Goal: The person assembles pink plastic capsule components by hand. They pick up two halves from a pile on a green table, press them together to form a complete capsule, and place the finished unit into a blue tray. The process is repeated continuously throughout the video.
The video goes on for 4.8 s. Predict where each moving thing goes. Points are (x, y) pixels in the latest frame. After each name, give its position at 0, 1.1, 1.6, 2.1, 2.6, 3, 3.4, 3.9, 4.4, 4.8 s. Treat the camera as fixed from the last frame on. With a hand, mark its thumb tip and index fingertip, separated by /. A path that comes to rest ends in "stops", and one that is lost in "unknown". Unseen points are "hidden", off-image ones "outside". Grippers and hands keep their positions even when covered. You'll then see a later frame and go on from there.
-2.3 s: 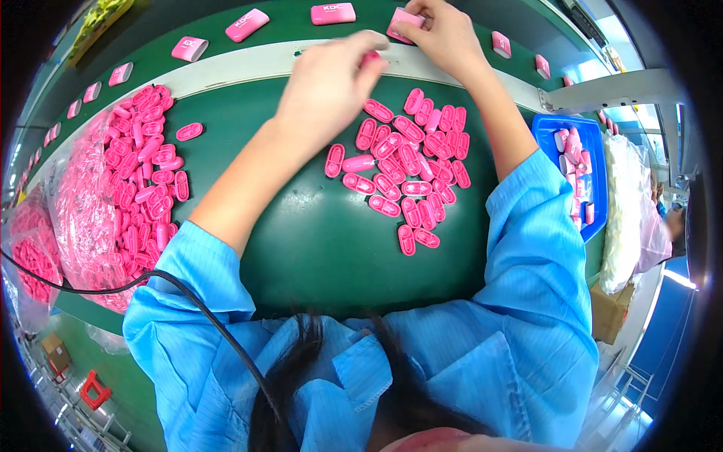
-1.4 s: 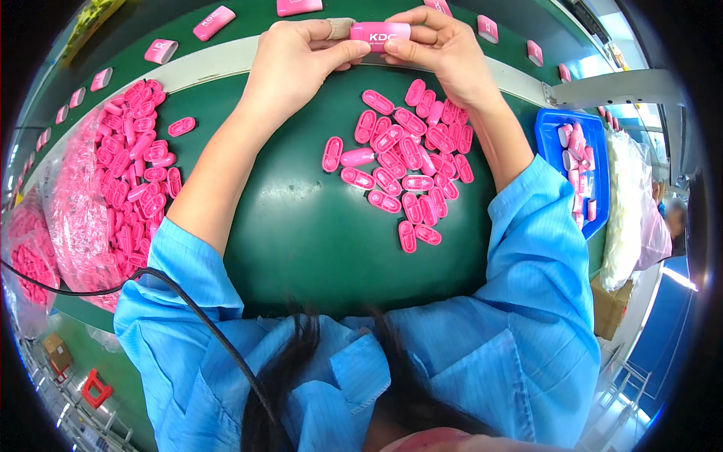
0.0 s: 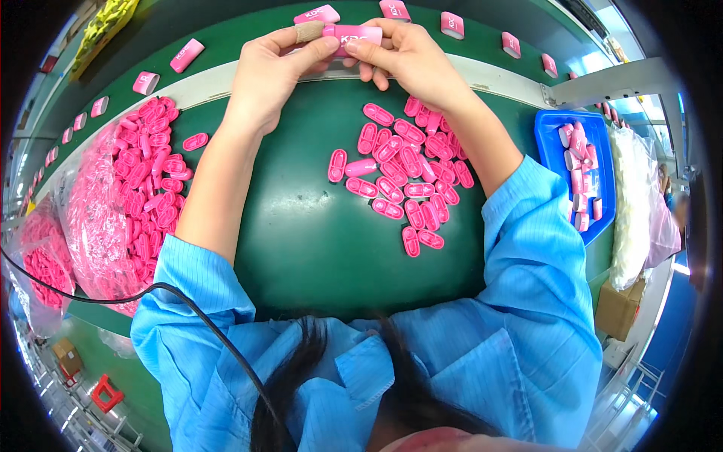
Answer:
pink KDC shell: (358, 40) (346, 49) (291, 20) stops
pink KDC shell: (394, 10) (394, 10) (347, 13) (369, 14) (574, 125) (581, 142) hidden hidden hidden hidden
pink KDC shell: (452, 25) (452, 25) (452, 25) (452, 25) (452, 25) (452, 25) (435, 21) (387, 37) (385, 41) (376, 36)
pink oval cap: (378, 114) (378, 114) (378, 114) (382, 89) (396, 74) (384, 48) (400, 87) (361, 28) (361, 37) hidden
left hand: (334, 42)/(332, 31) (332, 71)/(328, 46) (319, 50)/(324, 31) (378, 87)/(383, 72) (388, 82)/(392, 64) (388, 55)/(386, 46) (398, 103)/(397, 71) (362, 36)/(360, 25) (363, 48)/(356, 26) (351, 64)/(336, 22)
right hand: (346, 44)/(346, 52) (350, 55)/(354, 36) outside (360, 25)/(364, 0) (560, 122)/(572, 102) (395, 71)/(390, 63) (433, 19)/(440, 9) (390, 40)/(386, 32) (396, 48)/(393, 34) (384, 41)/(389, 28)

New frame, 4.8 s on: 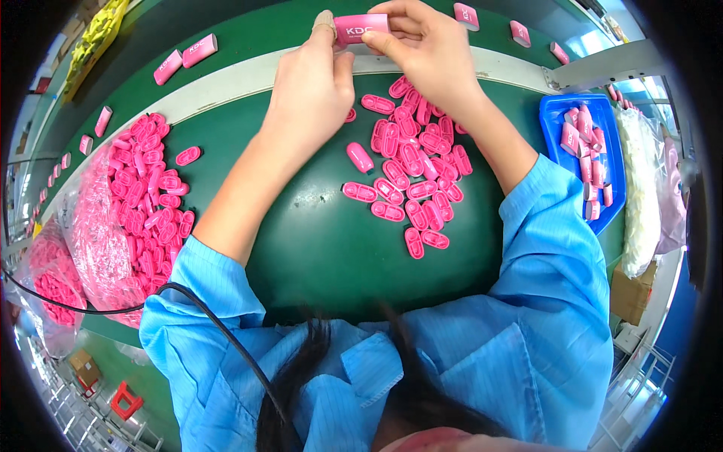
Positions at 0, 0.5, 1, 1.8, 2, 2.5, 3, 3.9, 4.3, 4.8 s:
pink KDC shell: (361, 28) (145, 77) stops
pink KDC shell: (465, 16) (453, 11) (387, 32) (372, 29) (374, 24) (310, 18) stops
pink KDC shell: (520, 33) (520, 33) (520, 33) (520, 33) (520, 33) (471, 16) (380, 35) (369, 36) (372, 33) (366, 6)
pink KDC shell: (559, 53) (559, 53) (559, 53) (559, 53) (559, 53) (559, 53) (559, 53) (559, 53) (559, 53) (479, 15)
pink oval cap: (350, 114) (346, 94) (355, 28) hidden hidden hidden hidden hidden hidden hidden
pink oval cap: (377, 104) (377, 104) (377, 104) (377, 104) (377, 104) (382, 90) (345, 29) (345, 33) hidden hidden
pink oval cap: (400, 87) (400, 87) (400, 87) (400, 87) (400, 87) (400, 87) (400, 87) (400, 87) (400, 87) (400, 69)
left hand: (339, 60)/(319, 19) (339, 104)/(340, 83) (355, 39)/(351, 32) (360, 55)/(345, 24) (360, 60)/(341, 22) (370, 100)/(375, 80) (349, 33)/(346, 22) (355, 44)/(343, 22) (369, 67)/(340, 13) (397, 72)/(398, 55)
right hand: (371, 33)/(376, 18) (447, 5)/(456, 2) (382, 37)/(375, 26) (375, 38)/(371, 20) (378, 29)/(375, 17) (469, 13)/(475, 14) (380, 39)/(369, 24) (380, 41)/(371, 24) (381, 38)/(377, 20) (482, 18)/(479, 3)

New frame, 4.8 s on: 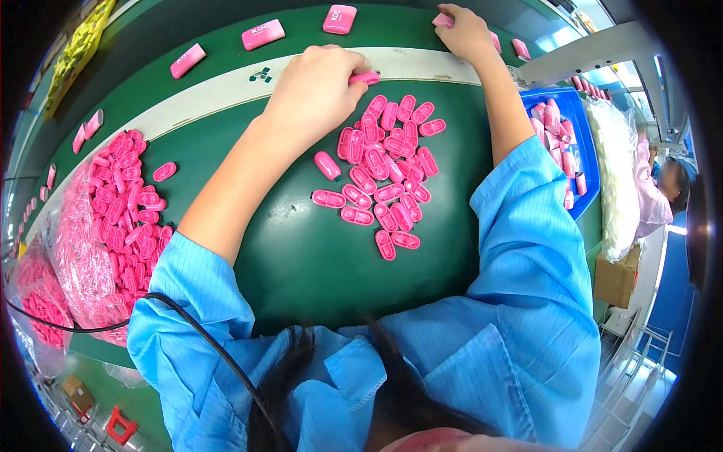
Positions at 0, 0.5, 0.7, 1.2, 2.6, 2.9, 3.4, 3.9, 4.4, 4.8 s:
pink KDC shell: (444, 20) (347, 51) (342, 50) (333, 53) (159, 70) stops
pink KDC shell: (495, 43) (495, 43) (495, 43) (495, 43) (437, 27) (393, 18) (328, 52) (297, 68) (328, 24) (209, 57)
pink KDC shell: (521, 49) (521, 49) (521, 49) (521, 49) (521, 49) (521, 49) (521, 49) (521, 49) (521, 49) (438, 26)
pink oval cap: (365, 78) (317, 51) (318, 48) hidden hidden hidden hidden hidden hidden hidden
left hand: (362, 81)/(364, 65) (325, 55)/(321, 40) (323, 57)/(316, 39) (322, 70)/(312, 37) (322, 61)/(320, 48) (313, 56)/(315, 45) (314, 54)/(316, 42) (318, 81)/(302, 47) (303, 80)/(318, 51) (319, 93)/(325, 69)
right hand: (447, 23)/(445, 8) (356, 55)/(351, 45) (352, 49)/(344, 41) (348, 54)/(343, 37) (439, 10)/(450, 0) (398, 20)/(390, 13) (342, 53)/(338, 39) (333, 63)/(333, 39) (352, 16)/(354, 4) (442, 21)/(453, 17)

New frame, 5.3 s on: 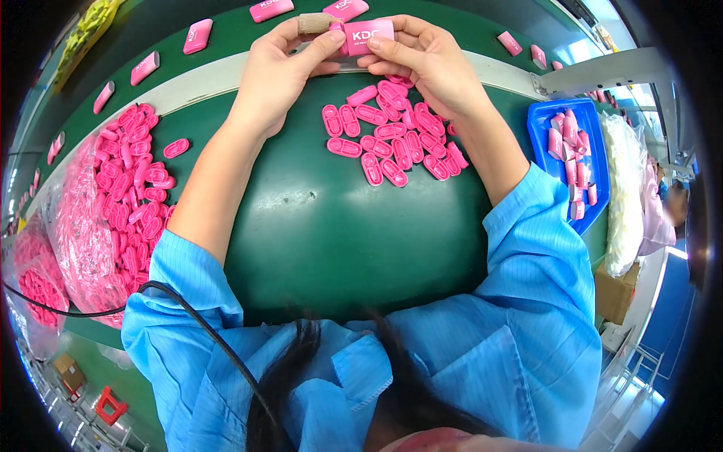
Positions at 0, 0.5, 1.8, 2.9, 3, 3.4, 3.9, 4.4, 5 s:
pink KDC shell: (368, 36) (367, 41) (324, 2) stops
pink KDC shell: (509, 43) (509, 43) (441, 17) (366, 43) (364, 49) (386, 3) (378, 1) stops
pink KDC shell: (539, 55) (539, 55) (539, 55) (539, 55) (539, 55) (539, 55) (474, 28) (379, 37) (376, 37)
pink oval cap: (361, 96) (361, 96) (347, 53) (341, 41) hidden hidden hidden hidden hidden
pink oval cap: (332, 120) (332, 120) (332, 120) (332, 120) (332, 120) (332, 120) (361, 78) (344, 31) (352, 33)
left hand: (341, 34)/(338, 25) (347, 47)/(340, 27) (354, 62)/(354, 50) (360, 66)/(347, 46) (351, 74)/(337, 26) (329, 79)/(312, 58) (358, 82)/(365, 62) (348, 40)/(339, 23) (355, 44)/(349, 23)
right hand: (372, 40)/(366, 32) (374, 47)/(372, 25) (440, 14)/(435, 6) (379, 48)/(375, 24) (374, 54)/(374, 31) (392, 8)/(398, 0) (474, 26)/(478, 21) (382, 40)/(377, 29) (386, 45)/(384, 23)

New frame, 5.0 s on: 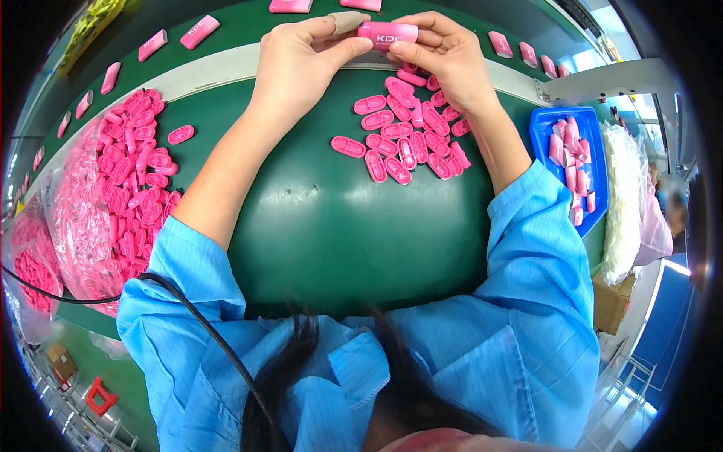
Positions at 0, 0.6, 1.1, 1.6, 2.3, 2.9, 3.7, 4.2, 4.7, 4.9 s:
pink KDC shell: (389, 36) (385, 43) (382, 36) (319, 1) stops
pink KDC shell: (499, 44) (499, 44) (499, 44) (482, 42) (466, 41) (393, 40) (385, 43) (384, 13) (382, 3) (382, 3)
pink KDC shell: (528, 54) (528, 54) (528, 54) (528, 54) (528, 54) (528, 54) (528, 54) (475, 32) (446, 24) (424, 23)
pink oval cap: (348, 147) (348, 147) (348, 147) (347, 151) (374, 50) (351, 27) (358, 40) hidden hidden hidden
pink oval cap: hidden hidden hidden (409, 62) (409, 62) (409, 62) (409, 62) (409, 62) (405, 51) (373, 36)
left hand: (365, 43)/(360, 22) (365, 47)/(360, 25) (353, 64)/(346, 23) (326, 156)/(341, 128) (370, 57)/(366, 45) (354, 32)/(351, 23) (369, 52)/(356, 29) (375, 36)/outside (409, 59)/(403, 44) (380, 44)/(378, 26)
right hand: (395, 46)/(394, 25) (396, 50)/(393, 28) (386, 46)/(389, 23) (443, 1)/outside (460, 44)/(461, 26) (398, 47)/(391, 33) (396, 52)/(391, 28) (388, 22)/(386, 7) (441, 18)/(447, 17) (422, 25)/(421, 16)

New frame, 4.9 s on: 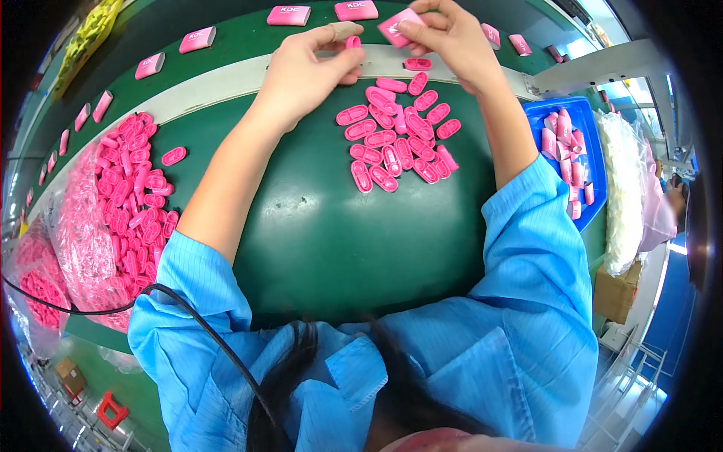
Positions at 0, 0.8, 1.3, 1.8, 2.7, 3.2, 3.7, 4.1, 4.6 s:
pink KDC shell: (401, 27) (374, 43) (373, 43) (347, 16) (313, 16) stops
pink KDC shell: (517, 51) (517, 51) hidden hidden (371, 41) (369, 41) (371, 43) (368, 45) (357, 43)
pink oval cap: (418, 64) (418, 64) (418, 64) (418, 64) (332, 29) (342, 38) (343, 42) (341, 42) hidden
left hand: (362, 51)/(359, 33) (358, 48)/(352, 27) (354, 51)/(344, 30) (381, 87)/(396, 69) (336, 35)/(340, 19) (348, 46)/(344, 31) (349, 47)/(346, 33) (347, 50)/(343, 35) (335, 55)/(327, 29)
right hand: (404, 28)/(402, 18) (386, 46)/(383, 26) (381, 51)/(377, 30) (351, 13)/(349, 3) (378, 43)/(372, 34) (377, 48)/(376, 30) (378, 49)/(376, 34) (376, 51)/(373, 36) (362, 50)/(361, 35)

